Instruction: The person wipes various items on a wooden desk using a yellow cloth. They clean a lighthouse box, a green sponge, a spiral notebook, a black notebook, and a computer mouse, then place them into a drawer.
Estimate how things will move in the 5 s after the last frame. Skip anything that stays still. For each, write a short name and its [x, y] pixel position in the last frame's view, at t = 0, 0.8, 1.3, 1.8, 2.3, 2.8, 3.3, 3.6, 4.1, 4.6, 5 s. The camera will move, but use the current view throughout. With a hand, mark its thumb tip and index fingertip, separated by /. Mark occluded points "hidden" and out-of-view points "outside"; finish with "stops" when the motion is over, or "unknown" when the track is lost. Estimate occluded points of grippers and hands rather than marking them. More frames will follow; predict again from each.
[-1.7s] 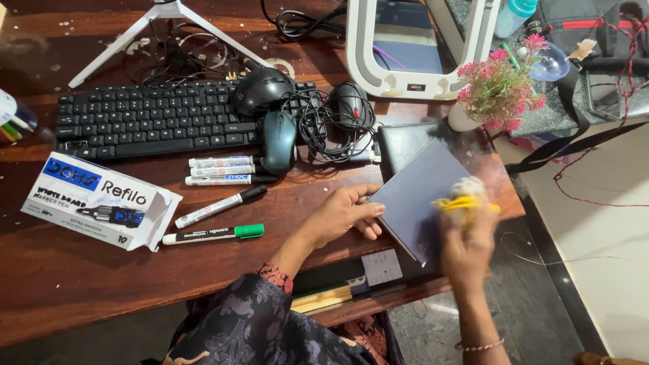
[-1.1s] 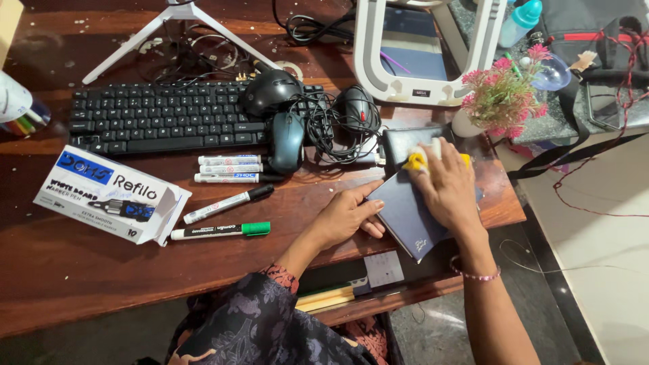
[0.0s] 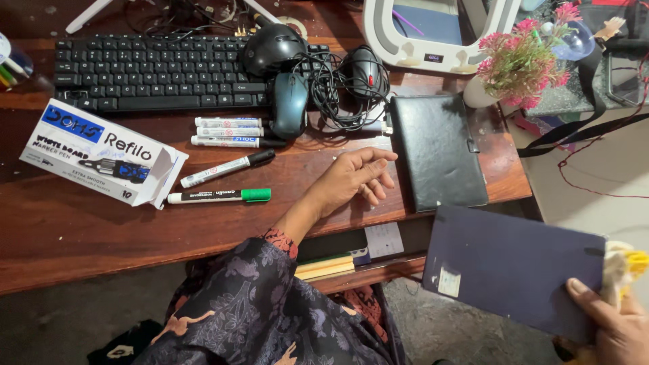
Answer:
yellow and white cloth: [624, 270] [501, 249] [427, 234] [394, 255] [452, 157] [434, 138] [420, 116] [418, 104] [451, 184] [447, 183] [433, 188]
dark blue notebook: [515, 272] [438, 269] [387, 243] hidden hidden hidden hidden hidden hidden hidden hidden
left hand: [382, 162]/[395, 160] [382, 163]/[395, 160] [385, 161]/[396, 160] [388, 165]/[400, 163] [388, 170]/[397, 166] [400, 217]/[416, 193] [400, 221]/[421, 199] [399, 220]/[420, 198] [401, 215]/[414, 184] [401, 202]/[422, 166] [408, 190]/[418, 165]
right hand: [574, 286]/[582, 267] [488, 270]/[484, 261] [403, 239]/[402, 237] [391, 270]/[381, 259] [445, 177]/[457, 148] [427, 161]/[426, 135] [425, 129]/[424, 112] [419, 118]/[414, 92] [424, 214]/[450, 170] [415, 211]/[444, 164] [434, 212]/[434, 167]

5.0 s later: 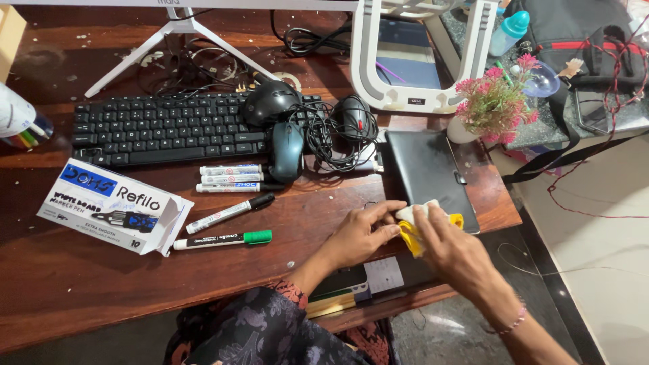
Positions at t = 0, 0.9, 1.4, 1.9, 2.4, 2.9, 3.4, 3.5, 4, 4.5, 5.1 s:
yellow and white cloth: [422, 223] [519, 243] [447, 231] [431, 169] [428, 155] [443, 179] [449, 203] [438, 186] [445, 163] [429, 223] [448, 172]
black notebook with clasp: [430, 182] [446, 208] [435, 200] [435, 210] stops
left hand: [397, 227]/[404, 203] [405, 252]/[411, 225] [399, 263]/[419, 228] [397, 265]/[420, 230] [396, 260]/[421, 228] [395, 259]/[420, 228] [393, 259]/[417, 229] [395, 258]/[418, 228] [395, 257]/[420, 227] [392, 260]/[408, 236] [395, 259]/[419, 227]
right hand: [425, 245]/[420, 204] [511, 237]/[516, 225] [443, 249]/[457, 215] [421, 188]/[422, 160] [415, 169]/[416, 144] [434, 194]/[437, 169] [433, 220]/[440, 191] [423, 204]/[428, 177] [440, 173]/[447, 154] [418, 241]/[421, 206] [444, 179]/[451, 157]

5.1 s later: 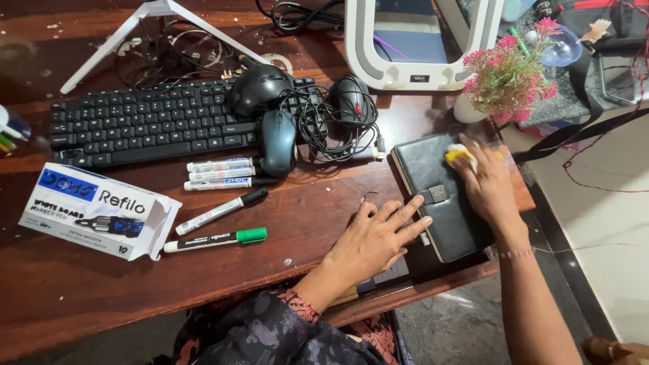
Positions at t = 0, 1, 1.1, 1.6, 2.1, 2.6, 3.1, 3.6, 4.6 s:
yellow and white cloth: [461, 156] [481, 258] [483, 255] [621, 333] [523, 315] [455, 245] [433, 246] [448, 262] [406, 157]
black notebook with clasp: [447, 197] [444, 192] [446, 192] [514, 308] [466, 274] [418, 246] hidden hidden hidden
left hand: [403, 252]/[430, 219] [409, 230]/[411, 200] [404, 218]/[403, 191] [388, 195]/[387, 185] [384, 192]/[385, 183] [381, 190]/[382, 181] [383, 192]/[383, 183] [387, 201]/[380, 194] [335, 182]/[336, 174]
right hand: [457, 164]/[464, 139] [473, 226]/[462, 221] [473, 226]/[465, 220] [592, 327]/[576, 317] [494, 286]/[494, 283] [434, 233]/[430, 229] [420, 244]/[423, 229] [456, 246]/[444, 235] [409, 149]/[412, 140]

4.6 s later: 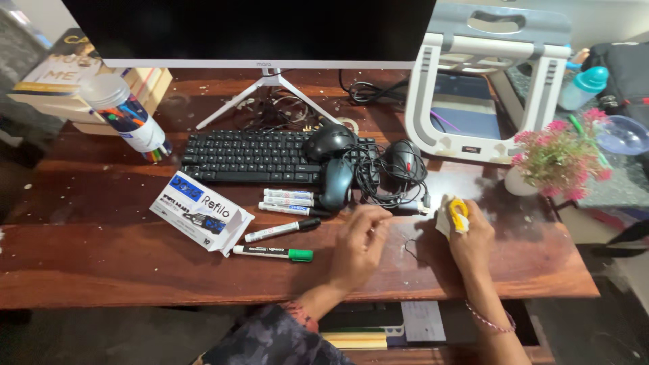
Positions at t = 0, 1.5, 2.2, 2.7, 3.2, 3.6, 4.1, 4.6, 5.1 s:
yellow and white cloth: [452, 216] [466, 222] [374, 240] [380, 245] [388, 244] [401, 246] [349, 278] [345, 281] [348, 266]
black wireless mouse: [330, 143] [382, 252] [360, 249] [362, 248] [361, 248] [357, 249] [351, 231] [353, 231] [348, 233]
left hand: [384, 222]/[386, 215] [381, 273]/[373, 219] [363, 273]/[339, 208] [364, 271]/[335, 207] [369, 273]/[333, 207] [365, 271]/[323, 205] [331, 236]/[359, 229] [330, 231]/[363, 242] [327, 232]/[356, 232]
right hand: [455, 209]/[459, 202] [469, 209]/[466, 211] [365, 240]/[368, 217] [369, 245]/[374, 219] [376, 241]/[380, 220] [392, 242]/[391, 225] [356, 274]/[348, 239] [348, 276]/[333, 248] [354, 260]/[338, 229]

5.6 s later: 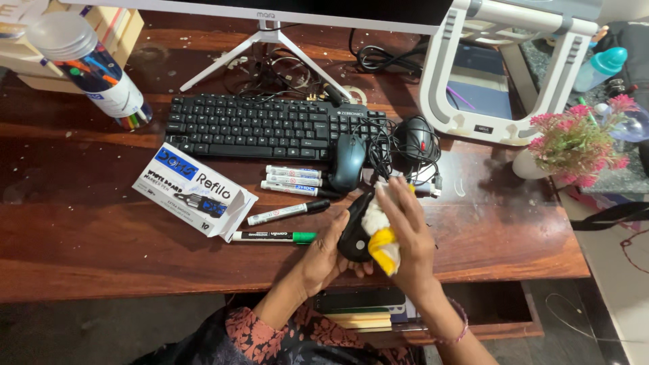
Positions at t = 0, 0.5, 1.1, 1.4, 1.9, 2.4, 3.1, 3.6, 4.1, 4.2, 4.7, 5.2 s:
yellow and white cloth: [381, 235] [389, 245] [407, 252] [405, 265] [378, 272] [370, 274] [396, 254] [408, 264] [388, 265] [326, 298] [367, 225] [360, 226]
black wireless mouse: [359, 228] [362, 232] [366, 233] [367, 231] [371, 219] [378, 215] [362, 239] [357, 229] [341, 238] [342, 226] [346, 244] [344, 245]
left hand: [340, 211]/[373, 219] [341, 213]/[376, 232] [341, 214]/[376, 237] [343, 217]/[376, 237] [352, 243]/[374, 207] [361, 249]/[372, 204] [375, 262]/[380, 223] [348, 232]/[352, 195] [323, 205]/[358, 196] [317, 206]/[354, 195] [334, 212]/[364, 212] [332, 213]/[357, 210]
right hand: [376, 233]/[378, 198] [378, 250]/[382, 217] [395, 243]/[398, 216] [396, 251]/[401, 226] [366, 264]/[362, 240] [362, 272]/[348, 249] [383, 247]/[386, 213] [397, 248]/[397, 228] [364, 256]/[375, 221] [330, 278]/[330, 239] [354, 226]/[367, 195] [352, 232]/[352, 203]

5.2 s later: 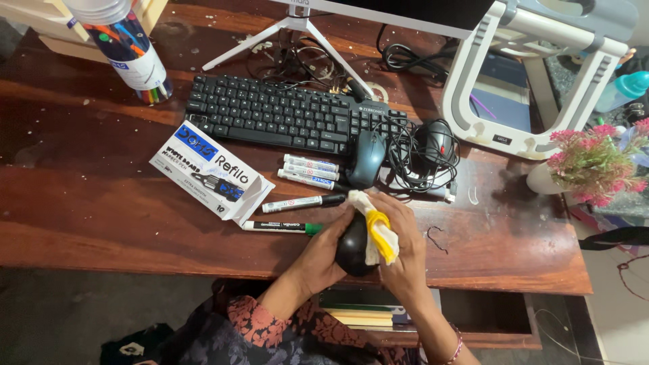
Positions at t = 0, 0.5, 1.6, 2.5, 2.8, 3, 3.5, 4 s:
yellow and white cloth: [376, 228] [373, 249] [353, 274] [388, 250] [383, 263] [409, 256] [415, 261] [391, 256]
black wireless mouse: [355, 245] [349, 249] [372, 227] [359, 275] [357, 243] [375, 257] [374, 244] [370, 241]
left hand: [345, 212]/[370, 212] [336, 204]/[372, 211] [346, 211]/[369, 223] [354, 230]/[371, 239] [327, 204]/[355, 215] [348, 228]/[371, 222] [366, 223]/[378, 220] [349, 209]/[378, 202]
right hand: [367, 233]/[370, 204] [361, 251]/[373, 217] [349, 276]/[357, 249] [386, 241]/[384, 224] [384, 264]/[380, 242] [391, 267]/[403, 234] [391, 262]/[416, 229] [383, 263]/[387, 232]

